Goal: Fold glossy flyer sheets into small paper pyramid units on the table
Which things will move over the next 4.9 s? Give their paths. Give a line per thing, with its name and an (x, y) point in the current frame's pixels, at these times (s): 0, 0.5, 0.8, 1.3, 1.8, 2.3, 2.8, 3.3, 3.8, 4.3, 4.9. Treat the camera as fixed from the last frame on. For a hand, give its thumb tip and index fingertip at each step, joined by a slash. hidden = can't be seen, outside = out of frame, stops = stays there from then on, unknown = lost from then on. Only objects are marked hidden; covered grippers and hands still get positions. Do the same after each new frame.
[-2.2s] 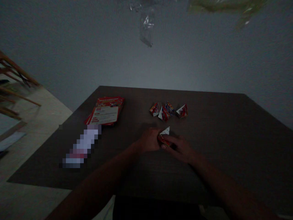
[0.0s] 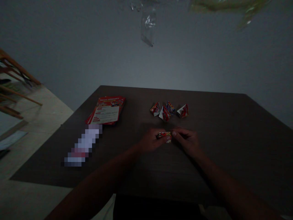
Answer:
folded red and white flyer: (166, 136) (165, 136) (166, 136) (166, 137) (167, 138) (166, 139) (166, 135) (164, 129) (166, 132) (165, 134) (164, 134)
left hand: (170, 138)/(165, 142) (171, 139)/(163, 143) (170, 138)/(164, 143) (171, 139)/(163, 143) (169, 136)/(168, 138) (169, 136)/(166, 139) (169, 135)/(168, 137) (167, 131)/(166, 133) (166, 130)/(167, 133) (167, 130)/(164, 133) (163, 128)/(160, 135)
right hand: (173, 134)/(170, 135) (172, 134)/(169, 136) (171, 133)/(169, 136) (171, 133)/(170, 137) (171, 133)/(170, 137) (169, 134)/(169, 138) (172, 131)/(171, 134) (169, 136)/(169, 139) (167, 139)/(169, 144) stops

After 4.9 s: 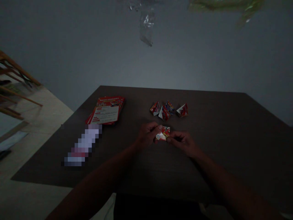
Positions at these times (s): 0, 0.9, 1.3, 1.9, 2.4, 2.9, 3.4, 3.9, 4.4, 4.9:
folded red and white flyer: (163, 133) (166, 140) (166, 141) (167, 139) (170, 139) (167, 138) (167, 140) (164, 135) (167, 142) (168, 144)
left hand: (162, 127)/(160, 134) (169, 134)/(164, 144) (167, 133)/(162, 140) (167, 132)/(163, 139) (169, 140)/(171, 138) (170, 138)/(165, 141) (170, 140)/(164, 142) (167, 134)/(165, 136) (170, 141)/(164, 143) (171, 144)/(166, 147)
right hand: (168, 139)/(170, 144) (170, 135)/(171, 142) (169, 136)/(171, 142) (169, 133)/(168, 136) (170, 131)/(169, 134) (170, 135)/(167, 134) (170, 134)/(168, 136) (170, 134)/(170, 139) (169, 135)/(168, 138) (168, 136)/(168, 139)

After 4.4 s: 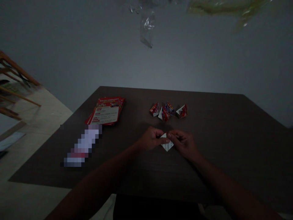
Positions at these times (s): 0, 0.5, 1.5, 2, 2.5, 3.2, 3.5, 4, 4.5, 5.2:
folded red and white flyer: (167, 142) (168, 145) (166, 141) (167, 140) (166, 133) (167, 132) (168, 131) (168, 132) (168, 134) (171, 139)
left hand: (170, 141)/(164, 144) (171, 145)/(166, 147) (169, 138)/(167, 143) (167, 133)/(165, 140) (164, 128)/(165, 134) (165, 127)/(168, 133) (167, 132)/(167, 137) (167, 132)/(167, 141) (166, 131)/(165, 142) (173, 143)/(169, 148)
right hand: (169, 136)/(168, 139) (168, 136)/(168, 140) (169, 134)/(167, 137) (170, 133)/(168, 135) (166, 135)/(166, 134) (166, 140)/(167, 130) (167, 139)/(169, 129) (168, 137)/(166, 132) (172, 130)/(170, 136) (173, 131)/(173, 135)

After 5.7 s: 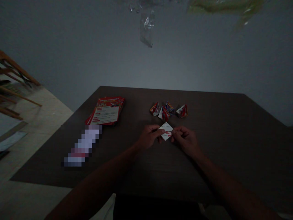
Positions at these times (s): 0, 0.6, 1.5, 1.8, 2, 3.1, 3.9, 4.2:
folded red and white flyer: (166, 131) (169, 138) (167, 138) (168, 140) (168, 141) (166, 139) (168, 132) (167, 132)
left hand: (166, 131)/(166, 135) (170, 137)/(167, 141) (170, 136)/(167, 141) (171, 137)/(167, 143) (171, 140)/(168, 145) (171, 139)/(167, 143) (169, 133)/(167, 134) (166, 131)/(166, 133)

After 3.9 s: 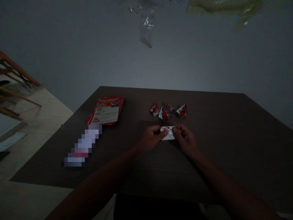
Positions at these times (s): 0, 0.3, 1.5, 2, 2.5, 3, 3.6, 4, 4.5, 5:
folded red and white flyer: (168, 133) (167, 132) (168, 136) (169, 136) (169, 135) (169, 132) (168, 126) (167, 124) (165, 128) (164, 131)
left hand: (169, 133)/(167, 134) (166, 132)/(166, 133) (168, 131)/(168, 136) (167, 130)/(167, 135) (166, 130)/(166, 133) (164, 127)/(165, 129) (157, 122)/(158, 128) (154, 121)/(156, 125) (155, 125)/(154, 127) (153, 128)/(152, 130)
right hand: (173, 130)/(172, 132) (173, 131)/(172, 133) (171, 132)/(169, 132) (172, 131)/(170, 132) (174, 130)/(171, 131) (176, 128)/(174, 129) (180, 125)/(179, 126) (182, 124)/(181, 126) (177, 126)/(177, 130) (175, 130)/(175, 132)

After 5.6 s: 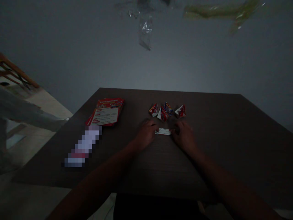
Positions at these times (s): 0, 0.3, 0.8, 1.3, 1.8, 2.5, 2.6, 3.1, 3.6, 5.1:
folded red and white flyer: (163, 131) (162, 132) (162, 131) (163, 132) (163, 132) (164, 135) (164, 134) (164, 137) (164, 138) (164, 133)
left hand: (153, 131)/(158, 132) (155, 136)/(158, 133) (157, 134)/(158, 132) (158, 132)/(158, 132) (158, 133)/(158, 133) (163, 136)/(163, 136) (162, 136)/(163, 135) (163, 136)/(164, 136) (163, 136)/(163, 137) (158, 131)/(158, 131)
right hand: (173, 130)/(173, 126) (171, 135)/(166, 132) (169, 134)/(166, 133) (169, 135)/(167, 134) (172, 135)/(169, 134) (169, 137)/(165, 136) (169, 136)/(166, 136) (168, 136)/(165, 136) (168, 136)/(166, 137) (173, 133)/(172, 134)

